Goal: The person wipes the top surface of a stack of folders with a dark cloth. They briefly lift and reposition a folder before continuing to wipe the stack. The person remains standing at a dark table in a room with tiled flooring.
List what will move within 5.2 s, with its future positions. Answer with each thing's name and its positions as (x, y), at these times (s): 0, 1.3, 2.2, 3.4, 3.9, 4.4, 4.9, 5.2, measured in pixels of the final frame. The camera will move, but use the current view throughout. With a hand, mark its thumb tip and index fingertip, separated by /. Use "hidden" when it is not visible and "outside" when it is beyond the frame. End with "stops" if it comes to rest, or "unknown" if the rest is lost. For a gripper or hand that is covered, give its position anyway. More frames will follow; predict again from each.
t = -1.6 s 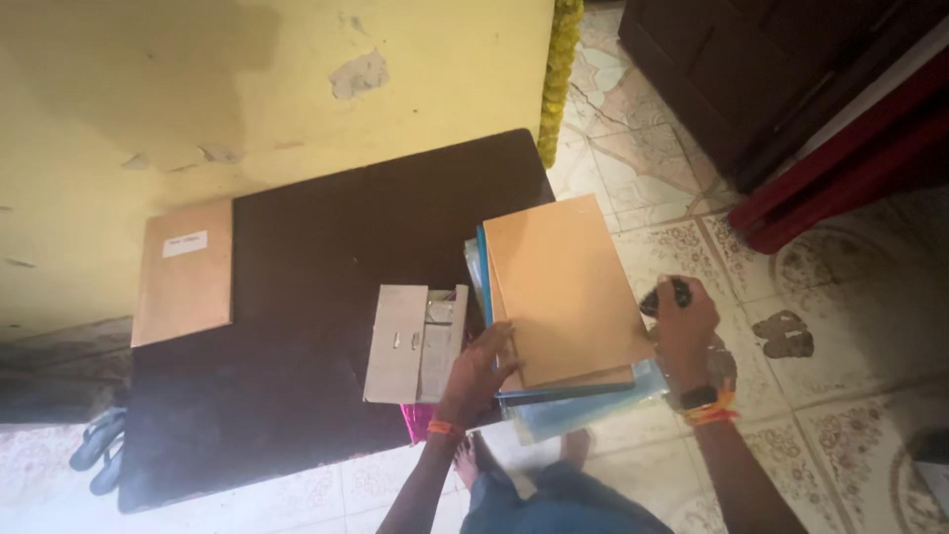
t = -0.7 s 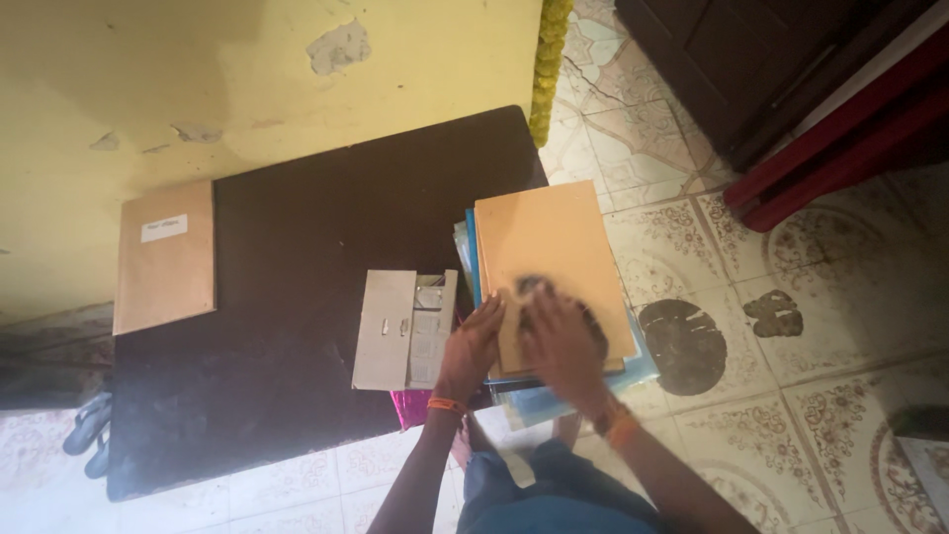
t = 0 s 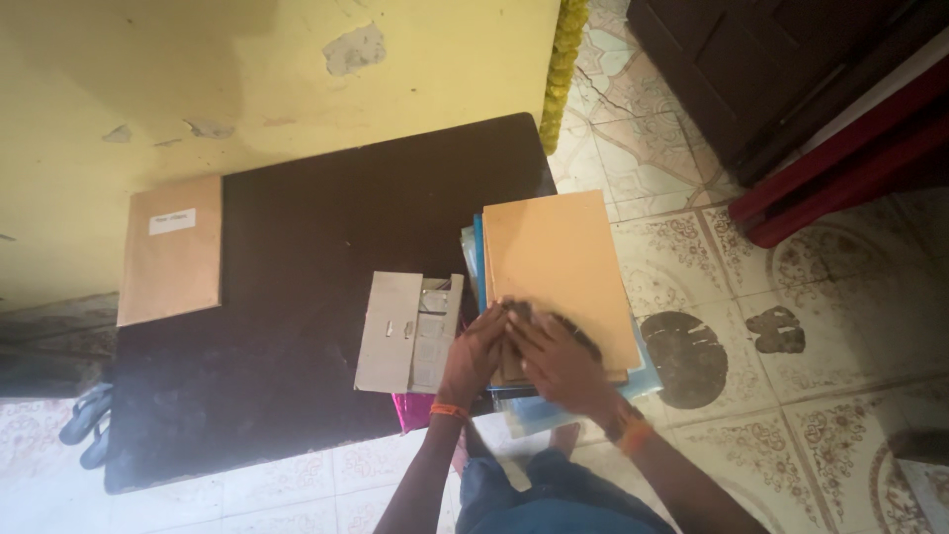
dark cloth: (552, 331) (556, 314) (542, 333) (548, 316) (591, 329) (567, 340) (514, 345) (586, 310)
right hand: (525, 362)/(516, 328) (544, 333)/(557, 296) (522, 361)/(512, 335) (529, 348)/(538, 331) (579, 315)/(602, 295) (559, 357)/(556, 325) (509, 390)/(500, 349) (571, 318)/(582, 281)

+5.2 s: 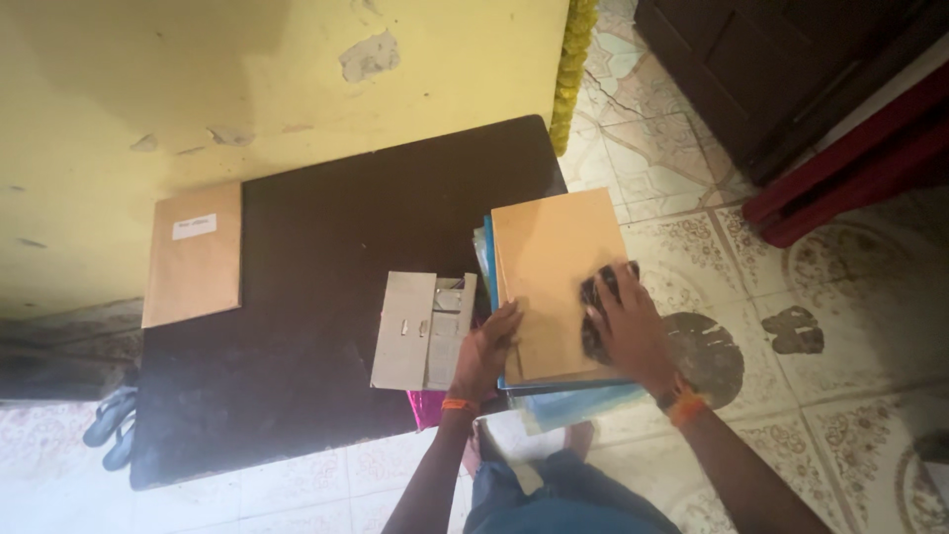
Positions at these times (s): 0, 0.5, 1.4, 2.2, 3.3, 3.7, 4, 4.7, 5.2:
dark cloth: (605, 304) (565, 332) (537, 317) (592, 268) (559, 328) (539, 271) (552, 316) (524, 258) (569, 208)
right hand: (591, 312)/(600, 276) (568, 366)/(556, 328) (535, 350)/(525, 306) (570, 276)/(583, 239) (559, 357)/(542, 320) (527, 297)/(523, 259) (540, 348)/(534, 301) (504, 288)/(504, 249) (546, 220)/(562, 186)

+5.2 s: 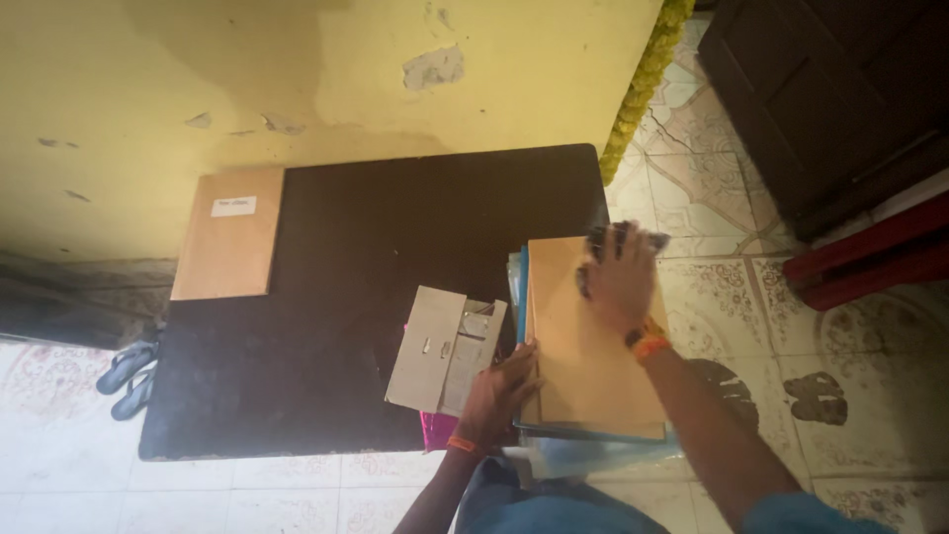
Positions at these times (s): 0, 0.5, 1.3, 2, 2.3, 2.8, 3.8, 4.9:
dark cloth: (615, 252) (551, 297) (550, 278) (541, 277) (555, 331) (546, 271) (541, 310) (541, 261)
right hand: (589, 260)/(611, 228) (532, 329)/(531, 295) (531, 296)/(535, 260) (523, 287)/(529, 248) (542, 364)/(544, 321) (528, 289)/(536, 250) (549, 337)/(530, 306) (519, 283)/(533, 246)

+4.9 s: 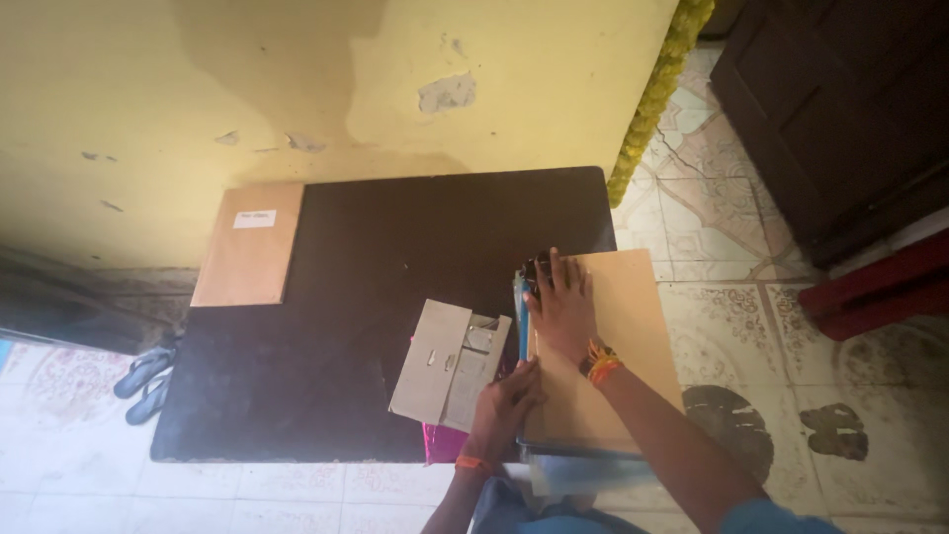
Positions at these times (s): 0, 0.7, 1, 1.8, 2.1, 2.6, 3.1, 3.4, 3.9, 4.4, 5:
dark cloth: (549, 276) (566, 295) (565, 369) (560, 356) (557, 302) (626, 266) (566, 270) (549, 375) (549, 284) (557, 367) (558, 377)
right hand: (527, 297)/(542, 261) (549, 324)/(558, 286) (555, 406)/(557, 359) (551, 408)/(544, 367) (538, 337)/(539, 302) (596, 291)/(611, 259) (560, 300)/(551, 275) (545, 396)/(540, 372) (537, 319)/(538, 284) (555, 408)/(543, 369) (550, 421)/(544, 378)

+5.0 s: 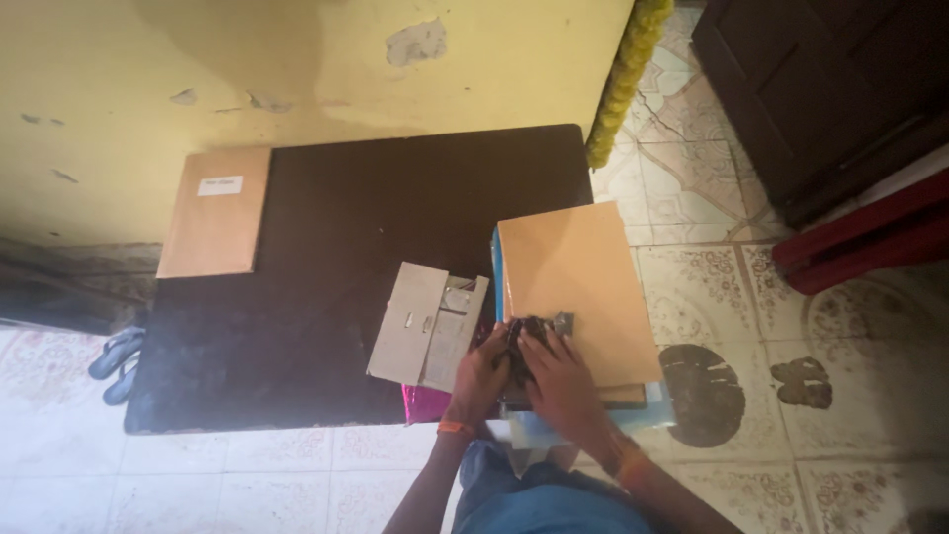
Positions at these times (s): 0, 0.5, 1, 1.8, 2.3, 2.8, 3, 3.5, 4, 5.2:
dark cloth: (535, 335) (617, 317) (588, 281) (541, 294) (608, 313) (549, 344) (594, 304) (549, 345) (551, 290) (576, 228)
right hand: (529, 378)/(522, 337) (586, 349)/(611, 309) (561, 316)/(576, 273) (522, 336)/(524, 297) (599, 343)/(595, 309) (547, 388)/(538, 350) (571, 346)/(582, 298) (548, 369)/(543, 351) (533, 317)/(539, 271) (561, 233)/(582, 199)

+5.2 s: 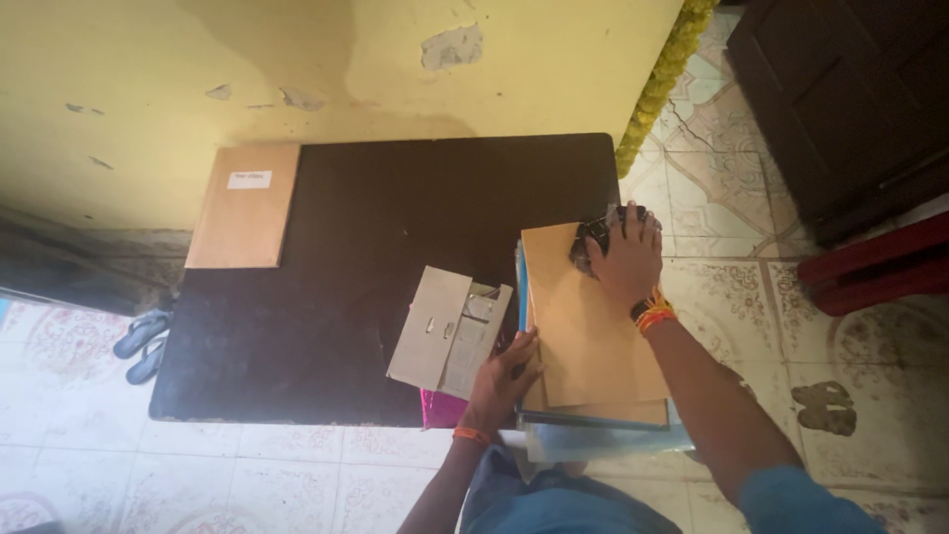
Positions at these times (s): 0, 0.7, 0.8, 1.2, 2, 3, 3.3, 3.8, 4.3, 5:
dark cloth: (605, 236) (547, 308) (547, 311) (536, 245) (583, 255) (604, 344) (602, 287) (565, 354) (579, 311) (587, 315)
right hand: (589, 240)/(613, 207) (541, 334)/(538, 300) (541, 337)/(537, 305) (521, 272)/(518, 238) (568, 271)/(583, 237) (584, 361)/(617, 317) (585, 305)/(604, 263) (557, 382)/(558, 334) (551, 338)/(577, 292) (565, 341)/(578, 300)

